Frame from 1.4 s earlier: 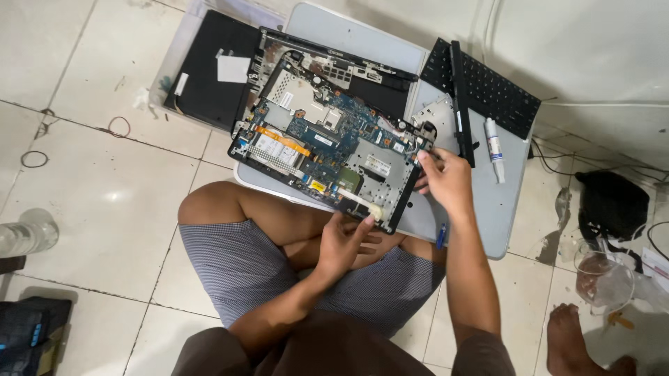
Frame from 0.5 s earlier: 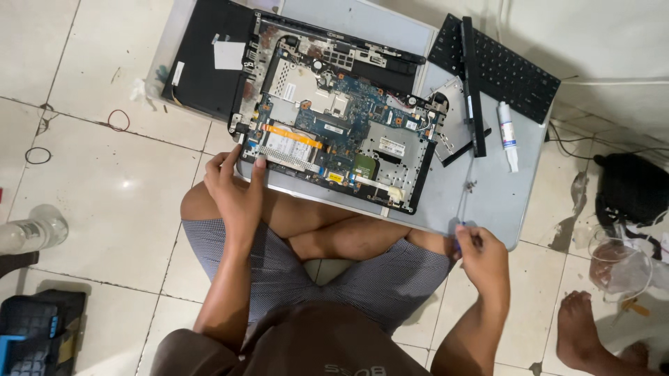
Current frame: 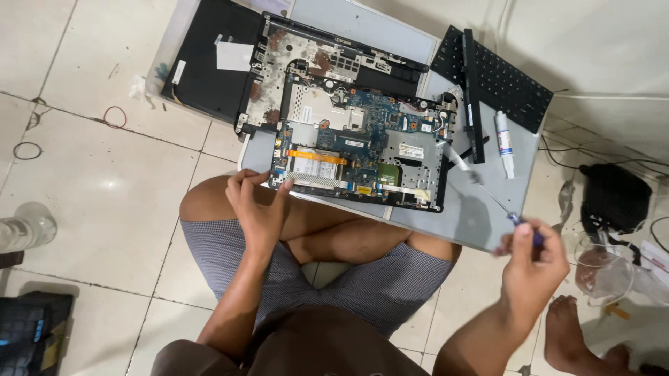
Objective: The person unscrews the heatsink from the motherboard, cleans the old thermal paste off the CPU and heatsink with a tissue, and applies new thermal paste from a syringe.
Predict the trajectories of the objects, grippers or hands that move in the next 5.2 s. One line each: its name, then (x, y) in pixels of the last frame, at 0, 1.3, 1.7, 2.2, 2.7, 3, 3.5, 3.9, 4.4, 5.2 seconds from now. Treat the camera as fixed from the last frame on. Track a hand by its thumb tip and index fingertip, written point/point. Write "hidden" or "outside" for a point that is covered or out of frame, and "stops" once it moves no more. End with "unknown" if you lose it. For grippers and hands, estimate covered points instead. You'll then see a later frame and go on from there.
open laptop base with motherboard: (362, 144) (365, 146) (369, 155) (345, 142) (370, 140) stops
blue-handled screwdriver: (506, 212) (418, 101) (425, 107) (419, 102) (413, 98) (410, 95) (405, 89) (410, 93) (449, 92) (586, 238)
left hand: (290, 188)/(270, 182) (301, 197)/(272, 178) (303, 197)/(276, 176) (300, 190)/(272, 173) (364, 133)/(364, 102) (400, 117)/(391, 118) (400, 114)/(405, 112) (408, 120)/(404, 117) (378, 141)/(378, 129) (456, 216)/(448, 206)
right hand: (524, 232)/(523, 227) (438, 97)/(444, 90) (410, 109)/(425, 97) (381, 125)/(409, 116) (419, 89)/(387, 69) (407, 105)/(420, 44) (430, 81)/(417, 68) (434, 91)/(416, 68) (466, 94)/(462, 70) (642, 282)/(631, 270)

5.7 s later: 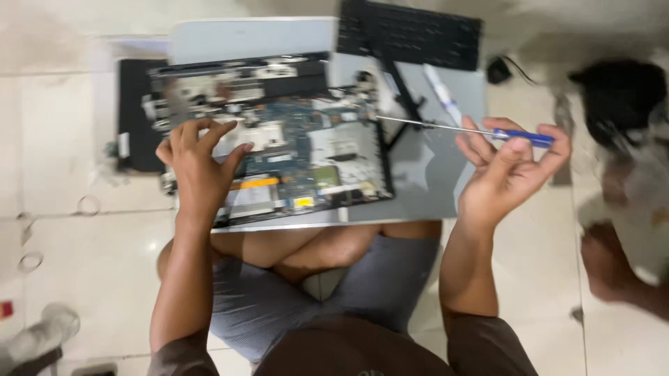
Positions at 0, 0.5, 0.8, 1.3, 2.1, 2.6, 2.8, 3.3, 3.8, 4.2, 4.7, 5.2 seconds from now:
blue-handled screwdriver: (481, 132) (303, 83) (296, 82) (273, 81) (252, 81) (258, 77) (257, 78) (281, 77) (419, 100) (512, 170) (508, 166) (316, 119)
left hand: (251, 150)/(235, 133) (243, 169)/(215, 127) (239, 164)/(209, 124) (238, 162)/(211, 124) (283, 104)/(266, 109) (288, 105)/(269, 99) (278, 99)/(279, 93) (282, 135)/(282, 128) (319, 164)/(316, 159) (408, 187)/(404, 184) (307, 163)/(303, 146) (249, 169)/(225, 123)
right hand: (524, 145)/(539, 135) (325, 80)/(337, 57) (316, 74)/(327, 53) (271, 82)/(291, 54) (219, 97)/(224, 69) (245, 74)/(247, 60) (252, 71)/(239, 57) (292, 75)/(275, 54) (486, 97)/(479, 75) (571, 203)/(563, 190) (563, 195)/(570, 184) (351, 121)/(364, 99)

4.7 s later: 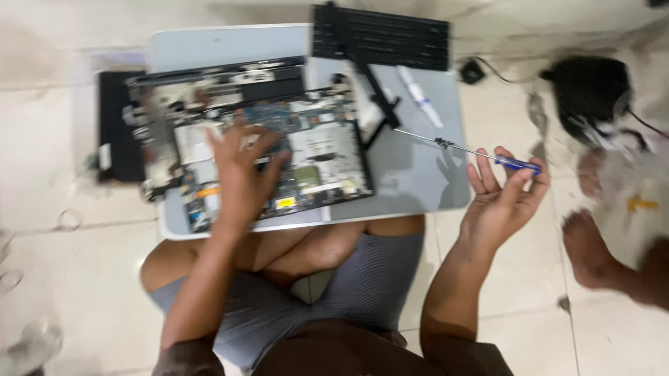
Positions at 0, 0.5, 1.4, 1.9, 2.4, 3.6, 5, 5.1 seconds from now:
blue-handled screwdriver: (481, 155) (291, 114) (199, 110) (231, 164) hidden (299, 198) (227, 112) (225, 112)
left hand: (287, 161)/(282, 144) (231, 170)/(204, 124) (206, 162)/(181, 119) (208, 136)/(212, 132) (205, 202)/(191, 192) (213, 164)/(198, 152) (237, 158)/(235, 144) (237, 157)/(235, 143)
right hand: (533, 179)/(539, 169) (323, 114)/(336, 93) (183, 114)/(223, 120) (228, 149)/(229, 145) (294, 273)/(326, 275) (310, 209)/(330, 173) (236, 122)/(236, 83) (232, 122)/(230, 82)

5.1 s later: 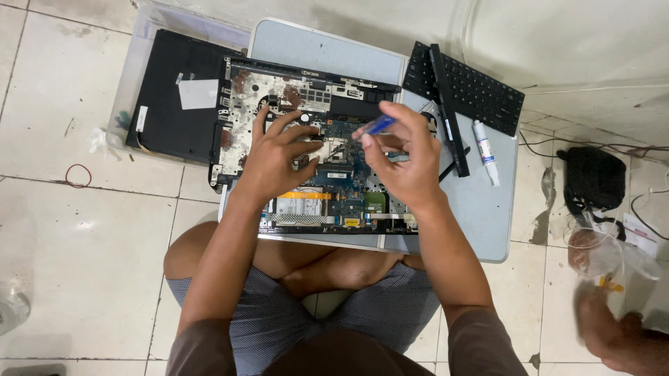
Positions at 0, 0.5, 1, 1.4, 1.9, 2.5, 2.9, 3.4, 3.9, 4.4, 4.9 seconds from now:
blue-handled screwdriver: (365, 134) (347, 136) (358, 134) (361, 135) (356, 134) (391, 135) (523, 182) (570, 229) (489, 152) (389, 111) (380, 109)
left hand: (318, 167)/(323, 153) (343, 149)/(348, 146) (360, 152)/(364, 145) (359, 154)/(364, 148) (355, 154)/(355, 148) (329, 172)/(324, 167) (398, 216)/(390, 208) (448, 225)/(445, 222) (315, 183)/(308, 134) (310, 169)/(299, 128) (308, 164)/(297, 128)
right hand: (367, 144)/(385, 109) (353, 151)/(335, 130) (369, 141)/(342, 108) (368, 134)/(353, 95) (370, 141)/(348, 117) (405, 136)/(397, 113) (582, 211)/(583, 192) (619, 270)/(623, 258) (526, 162)/(529, 153) (416, 112)/(422, 94) (407, 109)/(413, 88)

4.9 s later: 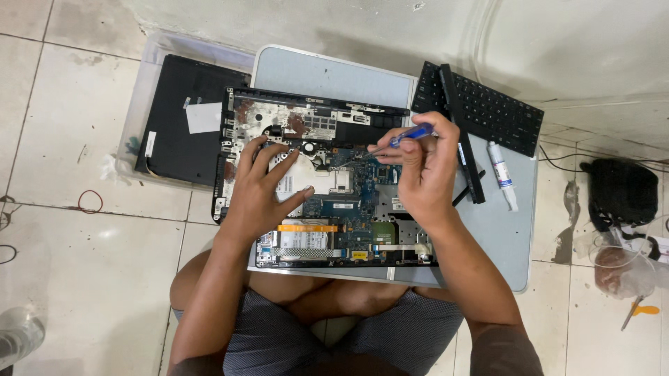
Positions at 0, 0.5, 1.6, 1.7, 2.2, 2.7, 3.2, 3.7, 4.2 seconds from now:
blue-handled screwdriver: (385, 145) (383, 144) (364, 143) (361, 138) (348, 136) hidden hidden hidden (342, 133)
left hand: (312, 195)/(300, 159) (311, 195)/(298, 157) (313, 197)/(297, 157) (313, 198)/(297, 156) (333, 187)/(332, 145) (339, 158)/(344, 156) (327, 155)/(320, 173) (330, 158)/(328, 170) (341, 161)/(348, 150)
right hand: (413, 146)/(420, 123) (411, 144)/(416, 120) (364, 149)/(386, 129) (356, 141)/(377, 125) (348, 156)/(365, 136) (342, 157)/(350, 140) (323, 137)/(351, 154) (343, 181)/(320, 146) (356, 147)/(361, 89)

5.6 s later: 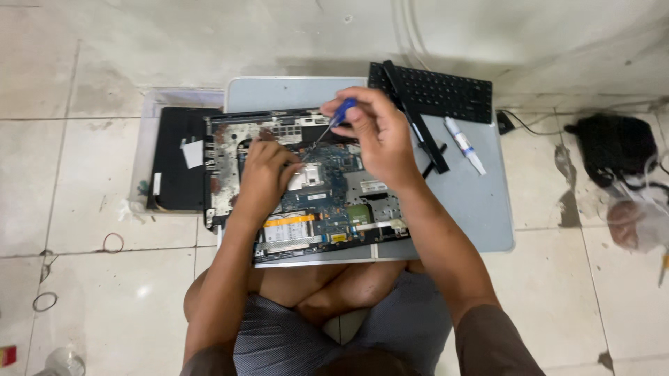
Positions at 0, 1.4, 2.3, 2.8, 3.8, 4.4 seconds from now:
blue-handled screwdriver: (331, 124) (462, 200) (462, 200) (462, 200) (471, 203) (512, 208)
left hand: (304, 172)/(299, 169) (282, 212)/(257, 180) (275, 196)/(257, 162) (276, 199)/(260, 161) (275, 201)/(255, 165) (272, 200)/(250, 169)
right hand: (351, 114)/(339, 98) (438, 218)/(450, 205) (299, 195)/(298, 174) (297, 198)/(297, 179) (446, 197)/(456, 191) (546, 228)/(550, 221)

